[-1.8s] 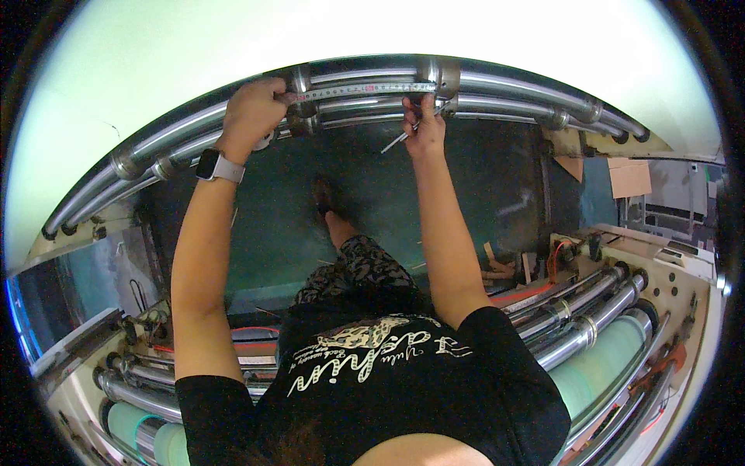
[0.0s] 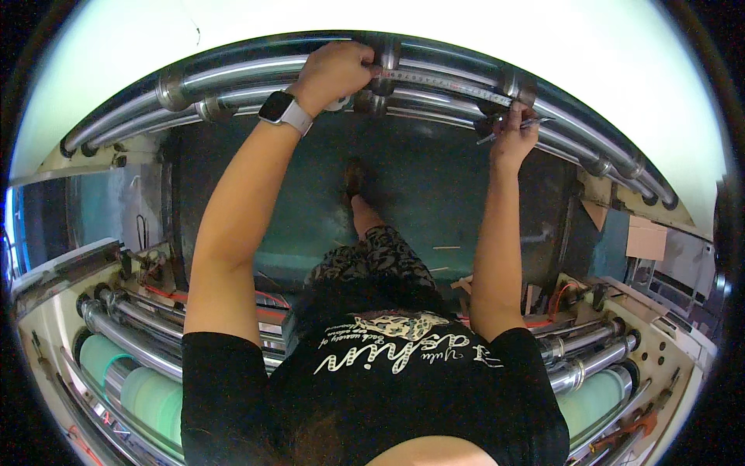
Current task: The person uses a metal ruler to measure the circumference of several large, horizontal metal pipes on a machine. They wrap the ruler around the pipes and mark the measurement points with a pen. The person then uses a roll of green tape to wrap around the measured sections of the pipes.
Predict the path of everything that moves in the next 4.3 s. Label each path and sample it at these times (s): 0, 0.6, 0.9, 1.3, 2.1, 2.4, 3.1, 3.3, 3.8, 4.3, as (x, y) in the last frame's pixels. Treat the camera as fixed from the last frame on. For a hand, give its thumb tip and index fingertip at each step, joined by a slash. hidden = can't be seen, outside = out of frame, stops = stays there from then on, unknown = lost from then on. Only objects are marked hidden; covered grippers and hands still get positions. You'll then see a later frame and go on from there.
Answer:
L-shaped metal hex key: (510, 130) (511, 130) (510, 128) (507, 128) (508, 130) (508, 129) (512, 132) (526, 165) (533, 129) (541, 126)
right hand: (516, 104)/(516, 109) (513, 103)/(512, 109) (514, 101)/(513, 108) (514, 100)/(514, 106) (517, 101)/(517, 107) (517, 101)/(518, 107) (514, 104)/(514, 111) (515, 143)/(514, 151) (523, 126)/(518, 123) (536, 129)/(536, 124)

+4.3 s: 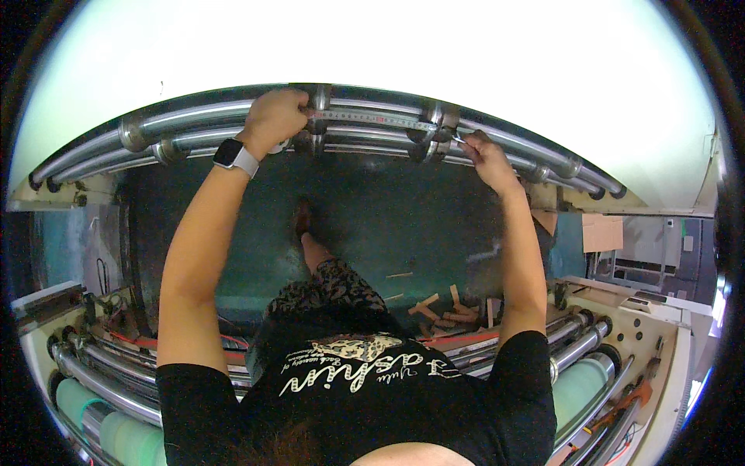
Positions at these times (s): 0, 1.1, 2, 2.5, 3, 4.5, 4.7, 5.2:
metal tape measure: (355, 116) (355, 117) (352, 117) (344, 132) (274, 219) (310, 231) (308, 232) (278, 203)
L-shaped metal hex key: (468, 143) (462, 133) (426, 173) (425, 171) (421, 170) (424, 178) (425, 180) (421, 172)
left hand: (308, 111)/(300, 109) (305, 110)/(301, 106) (310, 112)/(298, 112) (296, 136)/(286, 132) (232, 245)/(224, 250) (275, 252)/(264, 253) (272, 253)/(262, 255) (236, 212)/(229, 210)
right hand: (464, 147)/(464, 143) (466, 139)/(465, 132) (441, 161)/(424, 168) (437, 157)/(425, 163) (443, 150)/(429, 158) (438, 165)/(433, 167) (440, 166)/(435, 168) (441, 160)/(435, 159)

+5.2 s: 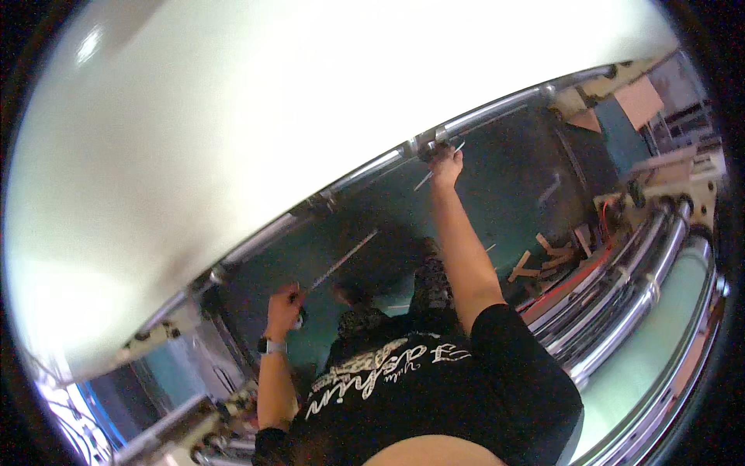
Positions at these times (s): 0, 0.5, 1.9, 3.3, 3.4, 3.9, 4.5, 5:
metal tape measure: (333, 268) (324, 266) (363, 282) (360, 268) (358, 267) (354, 259) (360, 258) (351, 273)
L-shaped metal hex key: (440, 167) (440, 176) (430, 161) (425, 164) (422, 163) (421, 164) (424, 164) (414, 186)
left hand: (302, 294)/(296, 295) (301, 295)/(298, 296) (339, 302)/(333, 303) (332, 297)/(326, 299) (330, 293)/(324, 295) (329, 287)/(323, 287) (332, 284)/(326, 285) (326, 300)/(320, 303)
right hand: (450, 144)/(445, 147) (449, 159)/(446, 163) (444, 144)/(441, 148) (422, 165)/(425, 169) (420, 165)/(423, 169) (417, 164)/(420, 167) (415, 163)/(419, 164) (427, 149)/(404, 164)

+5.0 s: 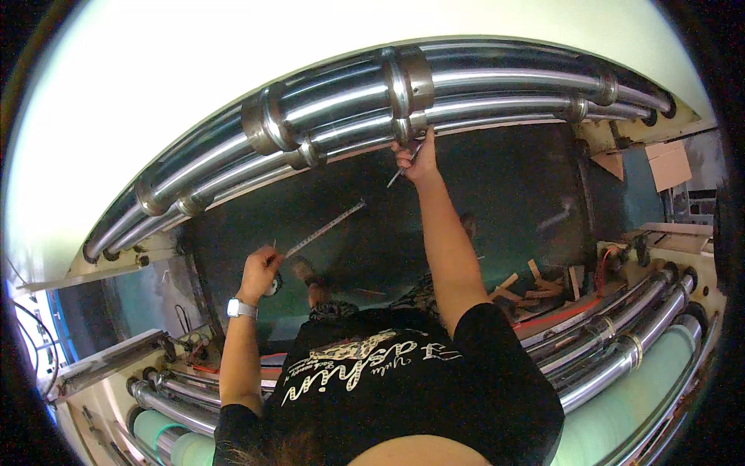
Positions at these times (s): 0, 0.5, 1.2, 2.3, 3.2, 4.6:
metal tape measure: (314, 235) (315, 231) (312, 206) (344, 143) stops
L-shaped metal hex key: (407, 162) (405, 156) (405, 161) (424, 146) (426, 142) (400, 167)
left hand: (281, 257)/(274, 258) (281, 253)/(278, 251) (276, 229)/(272, 228) (304, 155)/(302, 154) (304, 154)/(303, 152) (301, 157)/(297, 157)
right hand: (432, 127)/(403, 136) (425, 126)/(401, 131) (429, 128)/(402, 135) (412, 124)/(418, 126) (414, 120)/(421, 125) (409, 134)/(405, 139)

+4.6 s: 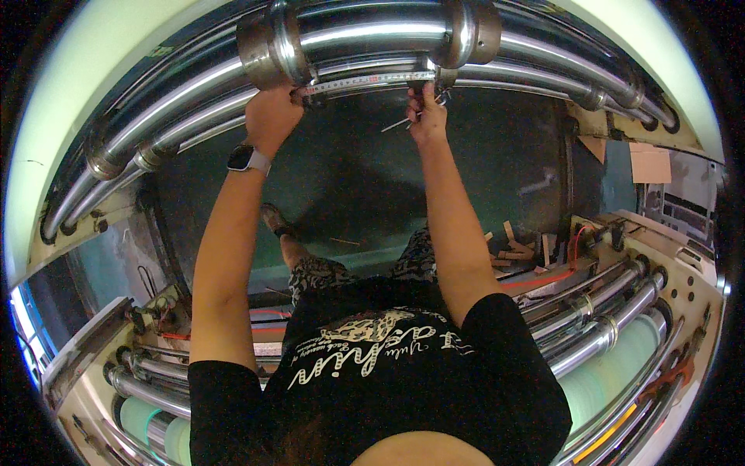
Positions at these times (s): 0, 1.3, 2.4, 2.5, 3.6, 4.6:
metal tape measure: (355, 82) (359, 79) (358, 79) (357, 80) (275, 213) (280, 218)
L-shaped metal hex key: (411, 118) (445, 114) (446, 97) (446, 97) (485, 102) (451, 103)
left hand: (299, 95)/(292, 94) (299, 94)/(295, 92) (302, 93)/(300, 89) (302, 93)/(300, 90) (252, 231)/(247, 231) (256, 238)/(253, 242)
right hand: (428, 83)/(420, 87) (441, 80)/(447, 86) (442, 72)/(445, 75) (441, 72)/(445, 74) (461, 109)/(456, 100) (446, 104)/(440, 109)

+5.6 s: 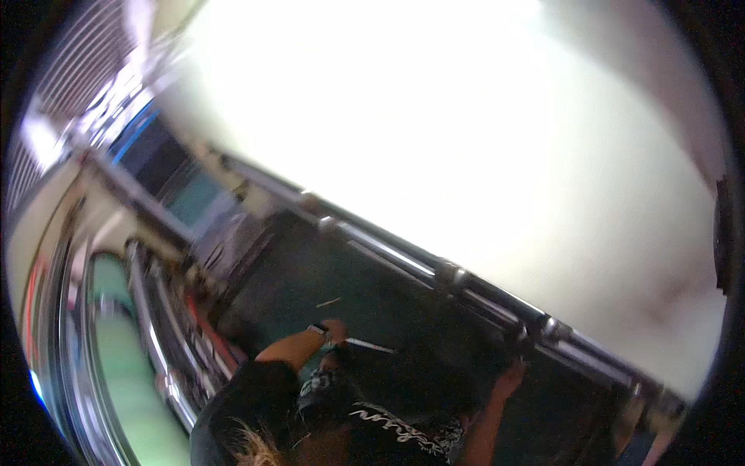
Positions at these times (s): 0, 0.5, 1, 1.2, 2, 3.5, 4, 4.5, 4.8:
metal tape measure: (363, 344) (359, 343) (303, 351) (319, 390) (384, 455) (324, 459) (307, 436) (290, 418) (285, 412)
L-shaped metal hex key: (520, 363) (420, 348) (314, 318) (326, 342) hidden (209, 394) (213, 397) (207, 385) (201, 373)
left hand: (334, 345)/(332, 341) (332, 351)/(328, 350) (295, 366)/(293, 373) (317, 409)/(318, 416) outside outside (317, 463)/outside (307, 438)/(312, 444) (307, 426)/(315, 433)
right hand: (511, 362)/(511, 354) (433, 346)/(437, 344) (305, 307)/(309, 312) (313, 330)/(321, 334) (262, 430)/(265, 432) (193, 378)/(198, 387) (195, 381)/(202, 390) (208, 389)/(214, 389) (202, 375)/(201, 370)

